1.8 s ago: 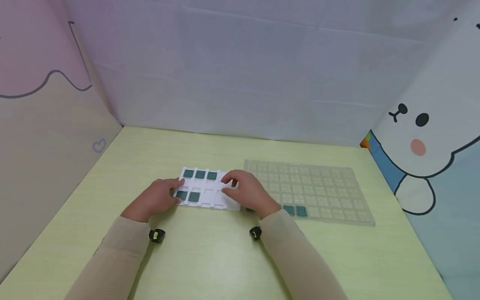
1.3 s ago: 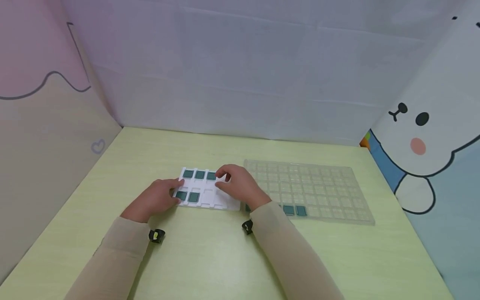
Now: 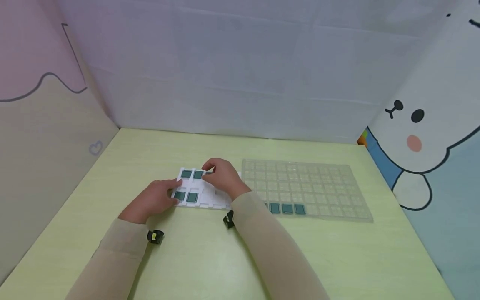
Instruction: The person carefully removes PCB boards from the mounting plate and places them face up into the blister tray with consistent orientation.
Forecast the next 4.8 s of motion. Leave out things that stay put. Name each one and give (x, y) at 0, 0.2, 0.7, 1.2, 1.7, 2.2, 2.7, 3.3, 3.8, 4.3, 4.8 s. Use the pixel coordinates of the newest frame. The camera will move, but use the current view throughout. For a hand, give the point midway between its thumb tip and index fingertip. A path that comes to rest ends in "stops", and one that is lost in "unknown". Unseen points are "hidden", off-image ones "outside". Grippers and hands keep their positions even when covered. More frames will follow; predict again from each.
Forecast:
small green square PCB: (209, 174) (209, 175) (210, 175) (210, 176) (209, 175) (209, 174) (210, 174) (216, 175) (221, 177) (229, 181) (236, 184)
right hand: (201, 173) (202, 174) (204, 177) (205, 177) (205, 177) (205, 177) (206, 175) (211, 177) (217, 179) (223, 183) (231, 186)

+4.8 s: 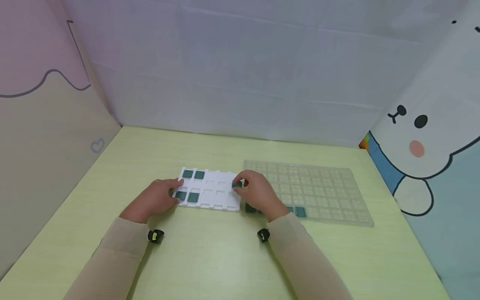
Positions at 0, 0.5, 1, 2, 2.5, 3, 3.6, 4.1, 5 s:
small green square PCB: (237, 185) (244, 187) (249, 189) (253, 192) (252, 194) (252, 194) (251, 195) (251, 194) hidden
right hand: (232, 187) (239, 189) (243, 192) (247, 195) (247, 196) (247, 197) (247, 197) (245, 196) (233, 192)

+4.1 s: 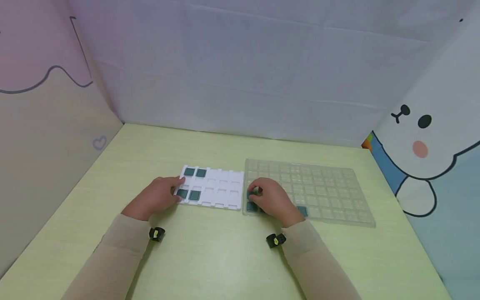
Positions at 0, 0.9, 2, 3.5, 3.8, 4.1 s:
right hand: (247, 195) (234, 191) (205, 196) (194, 201) stops

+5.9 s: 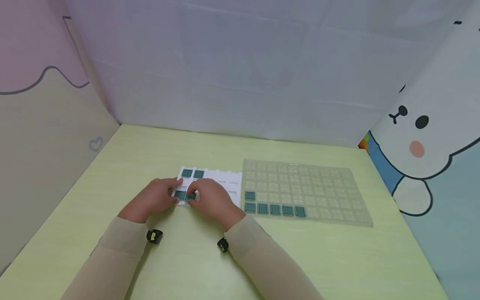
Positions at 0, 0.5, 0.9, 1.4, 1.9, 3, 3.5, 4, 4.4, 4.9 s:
small green square PCB: (192, 197) (195, 197) (200, 197) (205, 196) (217, 196) (243, 194) (250, 193) (260, 191) (262, 193) (261, 197)
right hand: (187, 199) (191, 199) (196, 199) (201, 200) (214, 199) (240, 198) (247, 196) (257, 195) (259, 198) (259, 201)

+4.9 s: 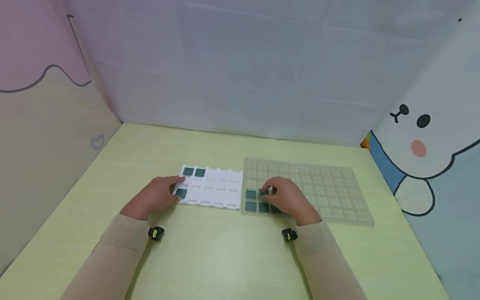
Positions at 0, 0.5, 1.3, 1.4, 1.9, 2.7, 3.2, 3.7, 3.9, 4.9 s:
right hand: (261, 196) (260, 199) (261, 197) (260, 197) (260, 197) (254, 182) (239, 175) (222, 172) (218, 171) (198, 169)

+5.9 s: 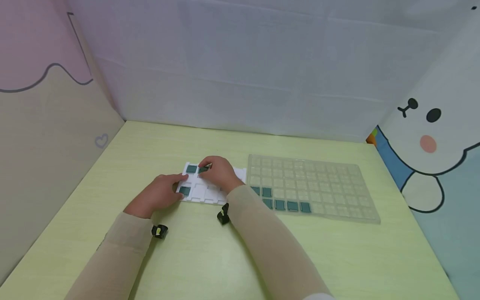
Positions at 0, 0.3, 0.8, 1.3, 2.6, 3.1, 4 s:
small green square PCB: (203, 169) (204, 169) (204, 169) (204, 169) (210, 175) (221, 176) (254, 177)
right hand: (198, 171) (198, 171) (199, 171) (199, 170) (206, 178) (217, 179) (250, 179)

